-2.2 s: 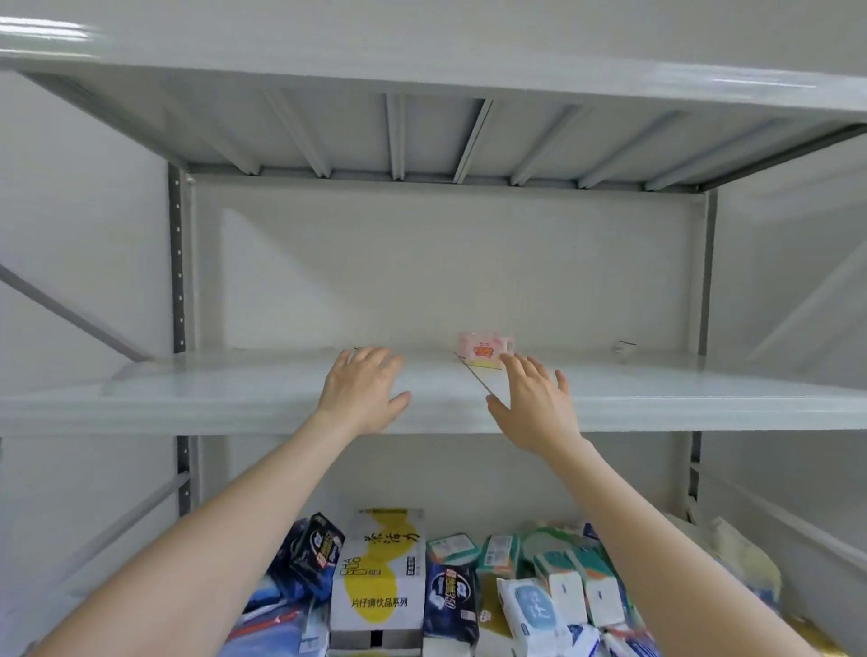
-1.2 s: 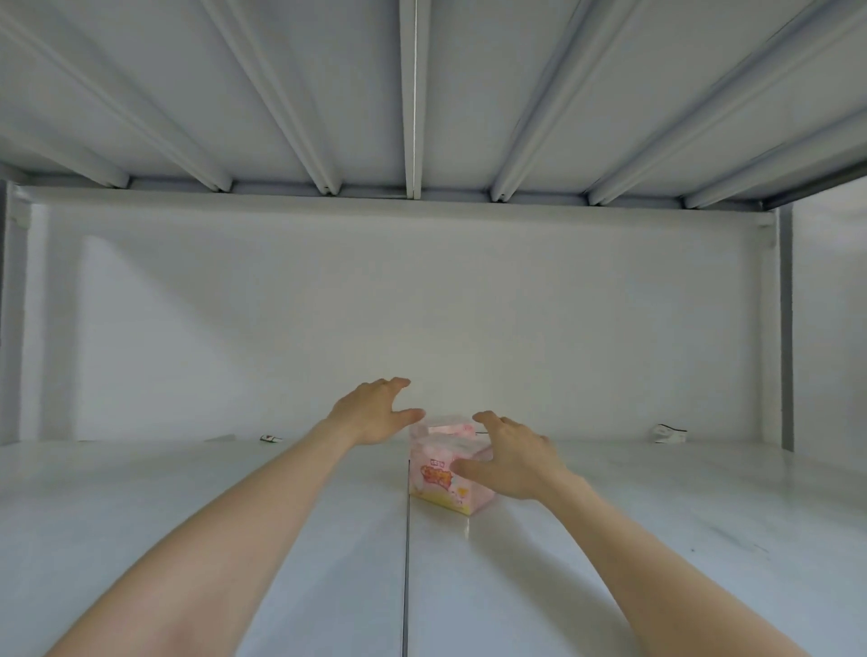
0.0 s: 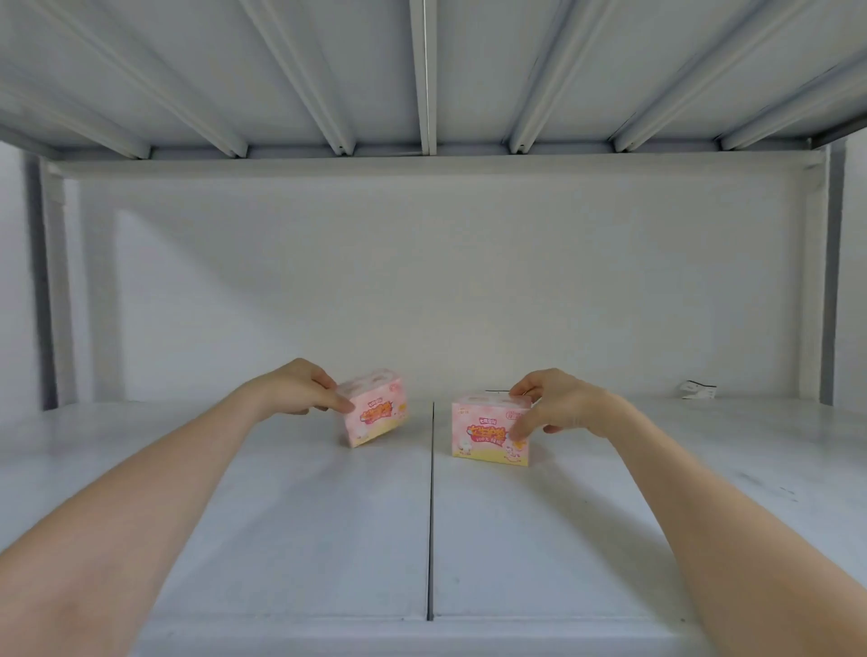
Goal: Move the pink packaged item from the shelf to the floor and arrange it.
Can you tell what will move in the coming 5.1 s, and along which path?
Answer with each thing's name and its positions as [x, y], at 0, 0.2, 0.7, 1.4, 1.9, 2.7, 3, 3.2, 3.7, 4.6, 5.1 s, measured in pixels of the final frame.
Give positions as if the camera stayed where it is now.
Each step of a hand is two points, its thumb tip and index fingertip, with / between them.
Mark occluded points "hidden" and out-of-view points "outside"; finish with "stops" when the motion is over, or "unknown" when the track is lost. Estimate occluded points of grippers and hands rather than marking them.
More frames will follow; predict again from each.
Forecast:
small pink box: [490, 429] [472, 435] [430, 443] outside hidden hidden hidden hidden hidden hidden hidden
small pink box: [373, 408] [328, 429] [241, 434] hidden hidden hidden hidden hidden hidden hidden hidden
left hand: [349, 409]/[338, 396] [306, 415]/[294, 399] [210, 418]/[215, 396] outside unknown
right hand: [511, 439]/[509, 398] [491, 447]/[495, 401] [432, 474]/[483, 419] outside unknown

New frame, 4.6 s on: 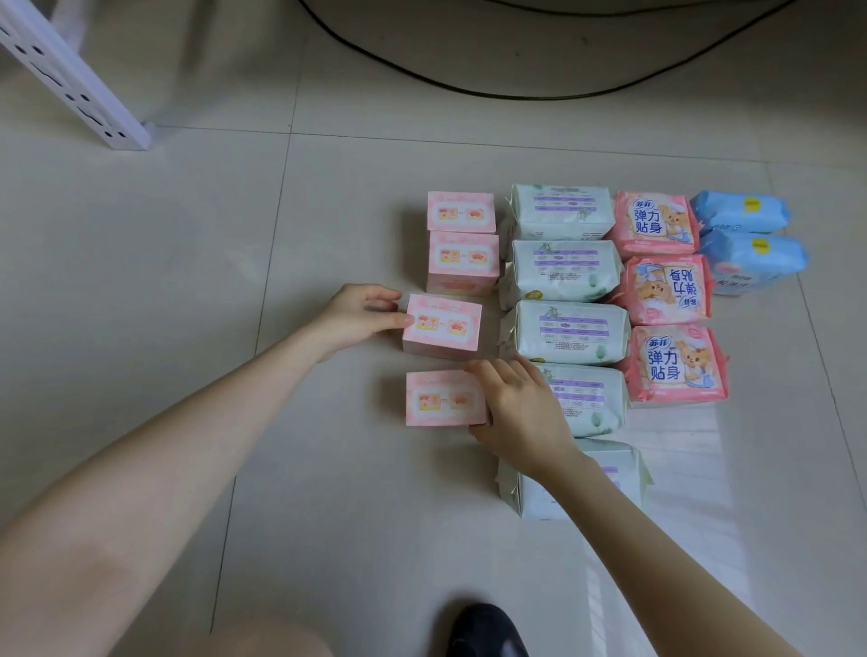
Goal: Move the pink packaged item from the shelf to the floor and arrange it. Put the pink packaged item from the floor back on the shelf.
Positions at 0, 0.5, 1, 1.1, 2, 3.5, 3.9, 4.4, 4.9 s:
small pink box: [446, 398] [450, 388] [453, 359] stops
small pink box: [442, 325] [445, 323] [456, 303] stops
small pink box: [461, 211] [461, 211] [461, 211] [461, 211] [461, 211] [459, 198] [452, 188] [450, 185] [396, 99]
small pink box: [463, 259] [463, 259] [463, 259] [463, 259] [463, 259] [458, 258] [455, 254] [459, 249] [490, 192]
left hand: [411, 321]/[401, 297] [422, 326]/[422, 315] [433, 308]/[431, 307] [433, 306]/[431, 305] [383, 310]/[369, 268] [438, 205]/[436, 172] [437, 199]/[428, 158] [431, 195]/[422, 165] [370, 116]/[356, 81]
right hand: [481, 422]/[474, 373] [479, 421]/[481, 378] [486, 382]/[491, 350] [489, 379]/[493, 347] [497, 375]/[506, 320] [477, 268]/[492, 246] [475, 258]/[475, 218] [461, 265]/[480, 219] [488, 201]/[522, 143]

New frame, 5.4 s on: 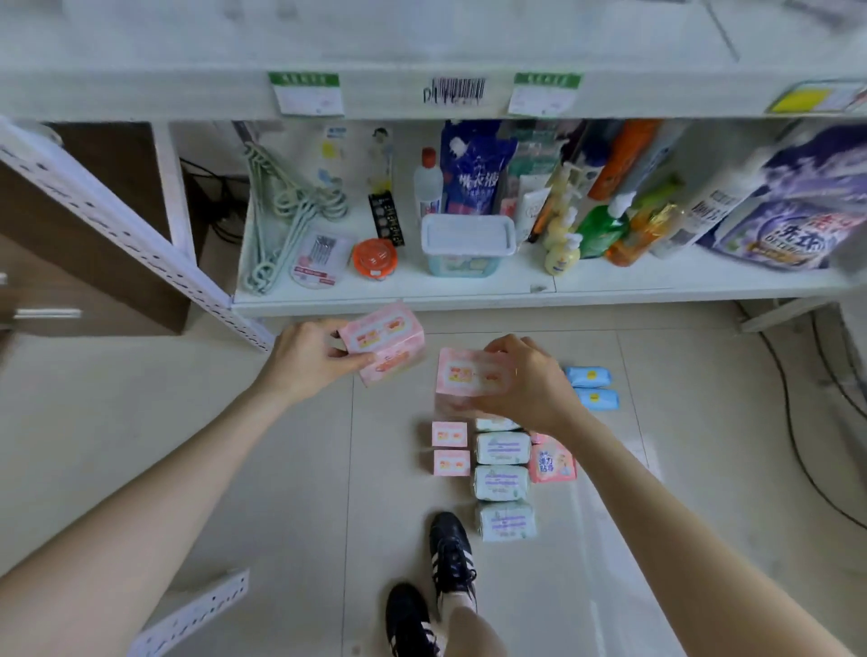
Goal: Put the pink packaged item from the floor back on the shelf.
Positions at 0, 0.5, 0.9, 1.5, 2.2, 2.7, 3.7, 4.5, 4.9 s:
small pink box: [383, 340] outside hidden hidden hidden hidden hidden hidden hidden
small pink box: [473, 381] [543, 146] hidden hidden hidden hidden hidden hidden hidden
left hand: [372, 360]/[361, 342] [90, 67]/outside unknown
right hand: [457, 403]/[486, 352] [541, 171]/[564, 42] unknown

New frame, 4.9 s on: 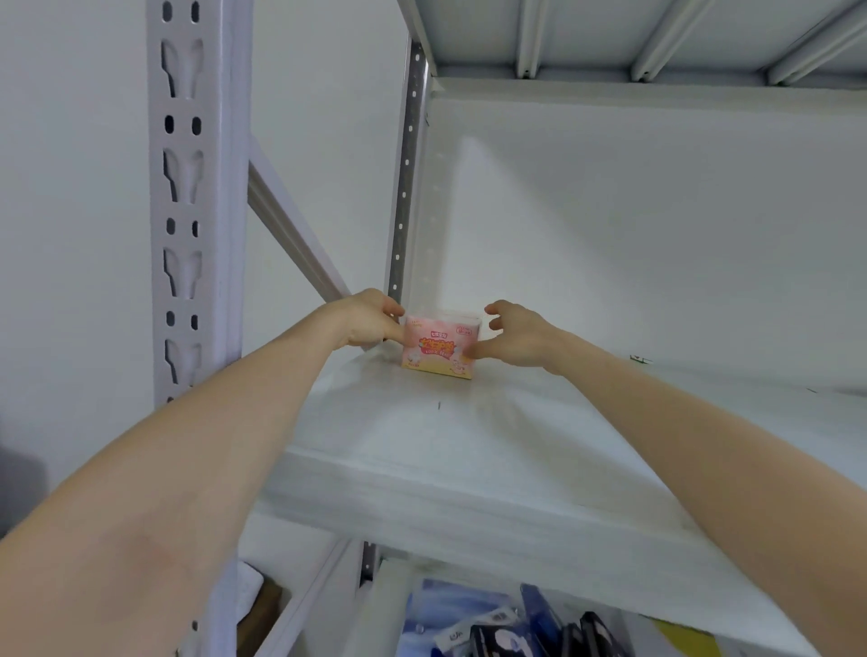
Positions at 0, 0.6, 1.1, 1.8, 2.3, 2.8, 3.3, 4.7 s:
left hand: [419, 344]/[404, 316] [411, 400]/[410, 343] outside/[540, 612] unknown
right hand: [460, 348]/[487, 306] [525, 419]/[548, 340] outside unknown

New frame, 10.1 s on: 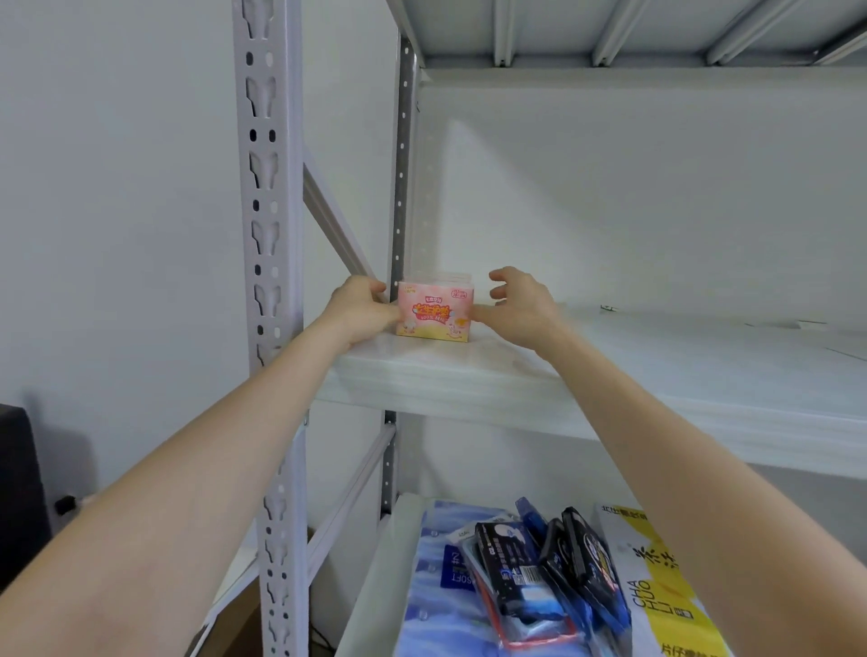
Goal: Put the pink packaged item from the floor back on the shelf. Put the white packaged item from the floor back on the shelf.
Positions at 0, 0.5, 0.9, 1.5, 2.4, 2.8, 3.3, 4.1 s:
left hand: [408, 315]/[397, 303] [419, 373]/[406, 319] [449, 535]/[442, 451] outside unknown
right hand: [464, 305]/[493, 273] [499, 372]/[524, 316] [568, 538]/[581, 447] outside unknown

